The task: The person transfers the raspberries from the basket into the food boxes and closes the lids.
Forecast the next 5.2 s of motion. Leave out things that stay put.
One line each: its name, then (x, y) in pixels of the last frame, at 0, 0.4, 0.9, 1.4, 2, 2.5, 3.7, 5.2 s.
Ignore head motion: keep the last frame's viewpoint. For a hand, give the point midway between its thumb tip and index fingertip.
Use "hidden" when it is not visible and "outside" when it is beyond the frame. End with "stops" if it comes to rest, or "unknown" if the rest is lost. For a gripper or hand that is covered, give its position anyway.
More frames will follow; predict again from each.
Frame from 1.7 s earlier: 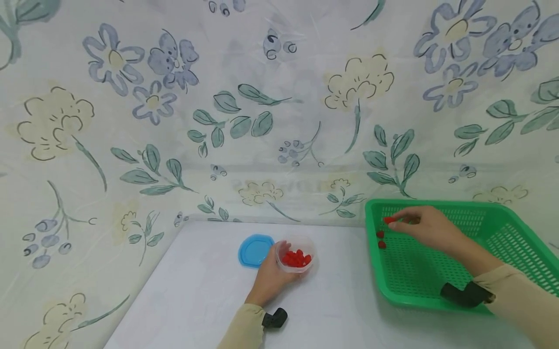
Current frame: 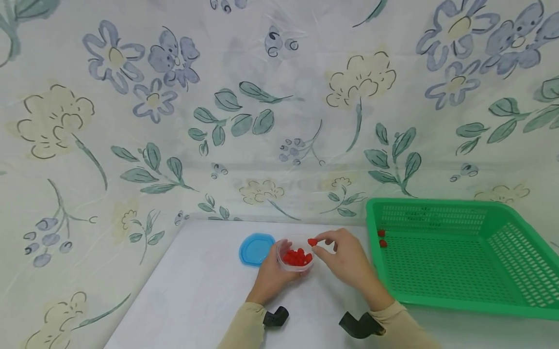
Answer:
right hand: (299, 245) (294, 243) (292, 243) (295, 244) (294, 242) (294, 238) (337, 213) (377, 211)

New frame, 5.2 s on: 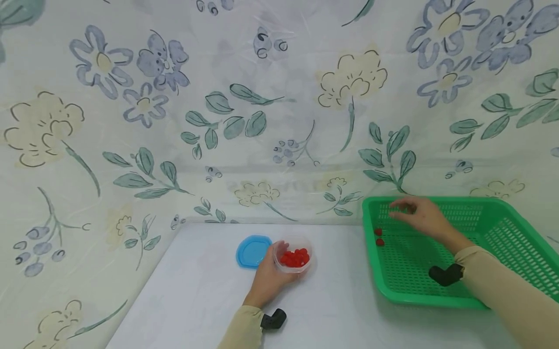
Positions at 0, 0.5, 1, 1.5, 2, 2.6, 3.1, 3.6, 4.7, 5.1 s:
red raspberry: (380, 242) (380, 242) (380, 242) (380, 242) (381, 240) (385, 227) (381, 221) (361, 230) (310, 249) (305, 244)
right hand: (373, 210) (371, 226) (367, 239) (366, 242) (366, 242) (369, 226) (363, 223) (345, 232) (295, 250) (291, 246)

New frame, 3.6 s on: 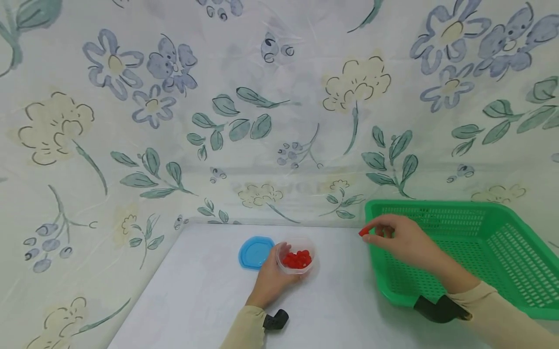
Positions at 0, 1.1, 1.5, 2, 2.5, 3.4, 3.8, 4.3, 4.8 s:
red raspberry: (363, 233) (313, 250) (308, 246) (303, 252) (303, 253) (304, 254) hidden hidden hidden
right hand: (347, 234) (298, 252) (294, 248) (289, 251) (290, 252) (290, 251) (289, 249) (305, 238) (332, 221)

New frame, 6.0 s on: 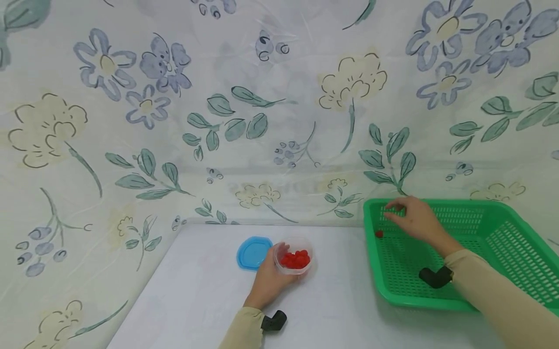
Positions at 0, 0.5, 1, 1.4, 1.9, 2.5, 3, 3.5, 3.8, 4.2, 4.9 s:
red raspberry: (379, 234) (379, 234) (379, 234) (379, 234) (378, 234) (381, 226) (382, 216) (374, 222) (359, 231) (340, 238) (309, 246)
right hand: (368, 211) (368, 219) (367, 229) (366, 235) (364, 237) (366, 228) (364, 219) (357, 225) (344, 233) (326, 241) (296, 249)

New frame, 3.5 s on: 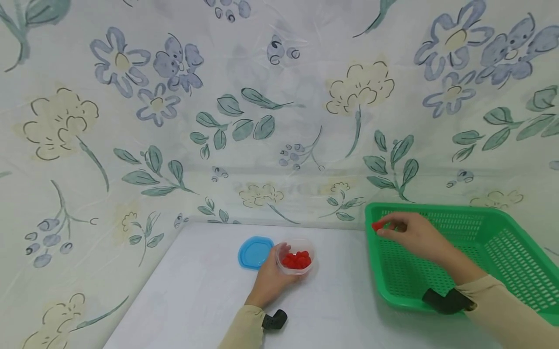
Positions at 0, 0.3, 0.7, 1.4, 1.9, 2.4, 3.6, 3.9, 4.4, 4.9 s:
red raspberry: (377, 226) (363, 234) (345, 240) (313, 247) (303, 246) (298, 243) hidden hidden hidden hidden
left hand: (282, 257) (282, 256) (282, 256) (282, 256) (282, 256) (282, 257) (281, 256) (278, 253) (264, 245) (230, 236)
right hand: (359, 228) (347, 236) (329, 243) (298, 250) (291, 247) (286, 245) (283, 245) (284, 244) (285, 242) (260, 253)

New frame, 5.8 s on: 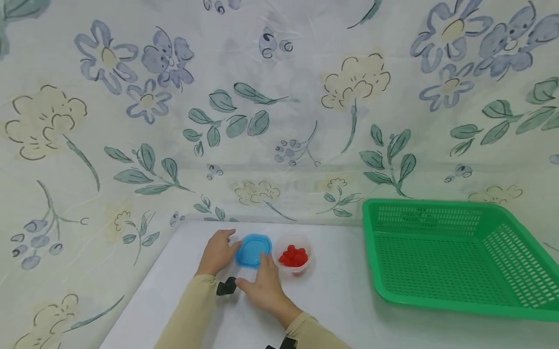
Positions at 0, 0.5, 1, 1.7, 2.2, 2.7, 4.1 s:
blue plastic lid: (253, 250) (254, 250) (250, 251) (247, 248) (256, 244) (272, 242) (294, 246)
left hand: (225, 236) (229, 241) (223, 241) (217, 235) (225, 234) (241, 231) (264, 235)
right hand: (237, 263) (239, 259) (235, 258) (237, 255) (255, 247) (273, 239) (297, 240)

